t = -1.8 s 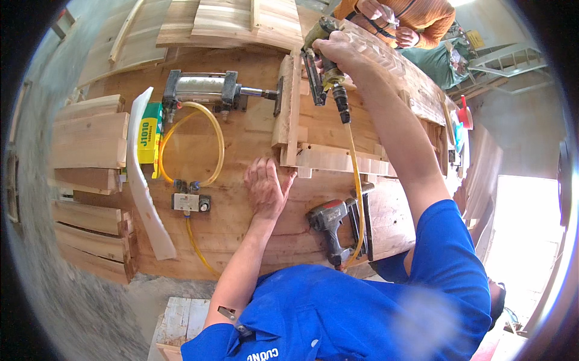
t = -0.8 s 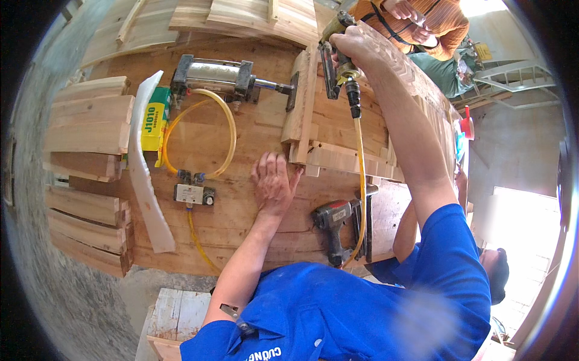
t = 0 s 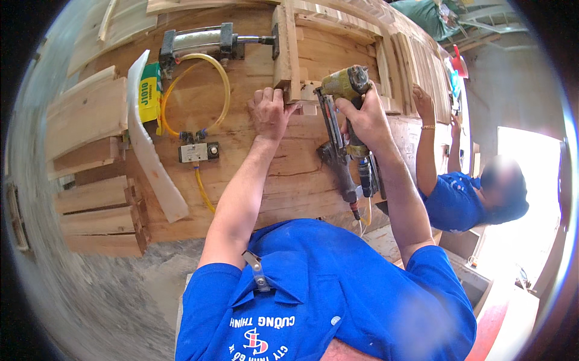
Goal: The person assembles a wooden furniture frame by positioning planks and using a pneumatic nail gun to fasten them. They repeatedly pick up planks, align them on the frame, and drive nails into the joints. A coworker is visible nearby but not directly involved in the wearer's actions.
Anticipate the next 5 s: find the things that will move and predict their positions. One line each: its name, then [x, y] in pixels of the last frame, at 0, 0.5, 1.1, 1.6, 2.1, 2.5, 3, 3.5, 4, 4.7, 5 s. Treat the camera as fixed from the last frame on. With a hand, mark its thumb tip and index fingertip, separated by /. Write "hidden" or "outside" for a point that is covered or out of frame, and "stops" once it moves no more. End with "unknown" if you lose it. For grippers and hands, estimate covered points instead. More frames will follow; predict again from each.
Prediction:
yellow-green pneumatic nail gun: [346, 103] [335, 105] [332, 135] [332, 149] [354, 147] [346, 143] [333, 103] [324, 97] [331, 101] [348, 111] [397, 147]
right hand: [338, 100]/[348, 89] [328, 102]/[341, 94] [326, 133]/[339, 120] [326, 151]/[338, 134] [348, 146]/[361, 132] [339, 143]/[352, 127] [328, 101]/[341, 93] [316, 95]/[334, 87] [323, 100]/[339, 93] [340, 111]/[354, 98] [391, 148]/[405, 128]

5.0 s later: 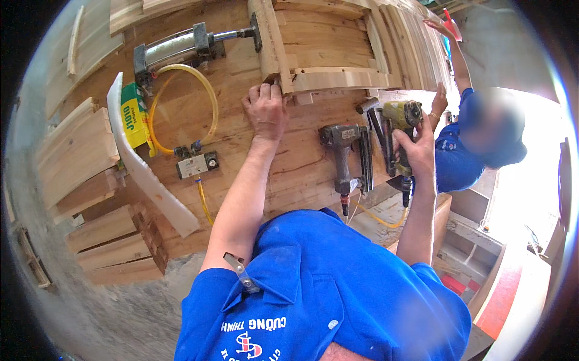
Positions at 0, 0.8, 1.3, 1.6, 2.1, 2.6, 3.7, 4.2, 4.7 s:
wooden panel with cross batten: hidden outside outside outside outside outside hidden [95, 148] [97, 155]
left hand: [285, 97]/[276, 89] [262, 181]/[253, 191] [142, 218]/[155, 212] [107, 115]/[121, 118] [107, 24]/[95, 30] [83, 61]/[73, 62] [21, 162]/[52, 64] [184, 210]/[180, 203] [161, 276]/[126, 246]
right hand: [395, 131]/[408, 108] [396, 123]/[402, 109] [339, 155]/[341, 156] [350, 157]/[349, 155] [358, 141]/[357, 136] outside outside [287, 57]/[291, 2] [328, 159]/[337, 149]

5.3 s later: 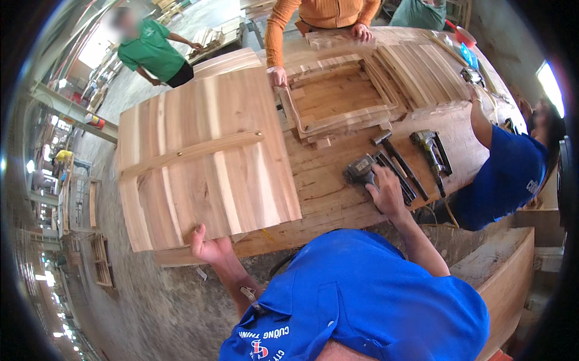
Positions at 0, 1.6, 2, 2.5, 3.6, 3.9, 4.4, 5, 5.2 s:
wooden panel with cross batten: [206, 161] [305, 217] [299, 205] [303, 206] [300, 211] [298, 213] [294, 213] [300, 215] [301, 214]
left hand: [200, 226]/[189, 206] [233, 244]/[234, 230] [230, 242]/[230, 224] [233, 241]/[234, 224] [238, 238]/[239, 226] stops
right hand: [369, 189]/[374, 165] [359, 206]/[351, 187] [356, 201]/[349, 184] [358, 203]/[350, 185] [363, 196]/[352, 185] [374, 196]/[352, 185] [362, 198]/[353, 186] stops

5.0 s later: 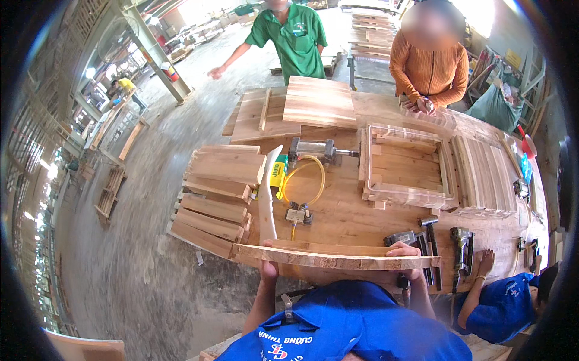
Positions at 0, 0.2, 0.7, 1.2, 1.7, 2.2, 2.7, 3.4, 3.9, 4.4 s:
wooden panel with cross batten: [337, 259] [338, 259] [336, 259] [336, 259] [335, 262] [335, 263] [335, 264] [335, 264] [325, 263] [326, 253]
left hand: [265, 250]/[273, 244] [266, 251]/[273, 244] [265, 251]/[272, 244] [264, 251]/[272, 244] [268, 254]/[272, 246] [268, 255]/[272, 246] [268, 255]/[271, 246] [272, 254]/[272, 247] [270, 252]/[261, 241] [264, 248]/[261, 240]
right hand: [394, 271]/[389, 255] [394, 269]/[388, 256] [399, 270]/[387, 257] [397, 269]/[387, 258] [397, 272]/[387, 258] [396, 271]/[387, 258] [397, 270]/[387, 259] [399, 274]/[387, 259] [384, 267]/[387, 250] [383, 263]/[384, 254]

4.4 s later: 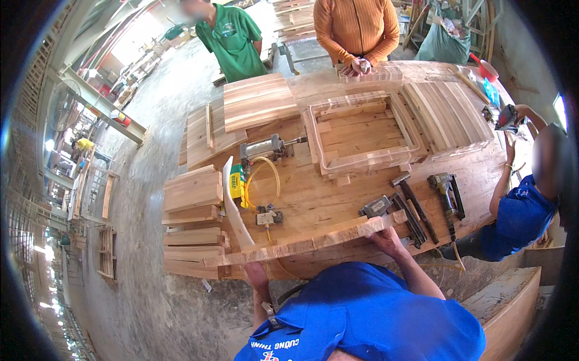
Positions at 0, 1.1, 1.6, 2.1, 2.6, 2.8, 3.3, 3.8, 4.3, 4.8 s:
wooden panel with cross batten: [308, 244] [309, 240] [307, 216] [354, 161] [366, 126] [367, 127] [368, 129] stops
left hand: [250, 257]/[246, 251] [244, 257]/[249, 248] [240, 249]/[236, 243] [301, 184]/[292, 170] [317, 137]/[313, 136] [321, 132]/[318, 133] [321, 136]/[318, 137] [306, 128]/[296, 125] [318, 144]/[311, 148] [322, 150]/[314, 149]
right hand: [366, 236]/[365, 227] [366, 235]/[365, 227] [370, 232]/[371, 218] [412, 173]/[414, 166] [407, 122]/[412, 125] [410, 122]/[413, 125] [407, 125]/[413, 127] [416, 122]/[419, 121] [413, 133]/[419, 133] [416, 134]/[421, 133]

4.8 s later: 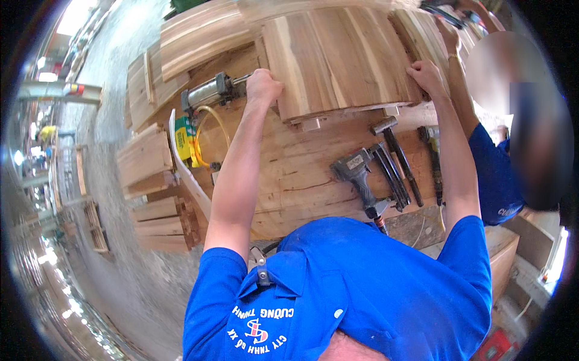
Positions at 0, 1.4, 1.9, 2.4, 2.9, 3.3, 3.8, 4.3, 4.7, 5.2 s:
left hand: [281, 86]/[272, 84] [297, 120]/[292, 104] [292, 120]/[292, 105] [292, 119]/[292, 106] [290, 119]/[292, 107] [288, 124]/[284, 109] [294, 122]/[287, 103] stops
right hand: [407, 69]/[413, 69] [402, 57]/[405, 57] [407, 59]/[412, 55] [407, 58]/[411, 56] [410, 59]/[415, 57] stops

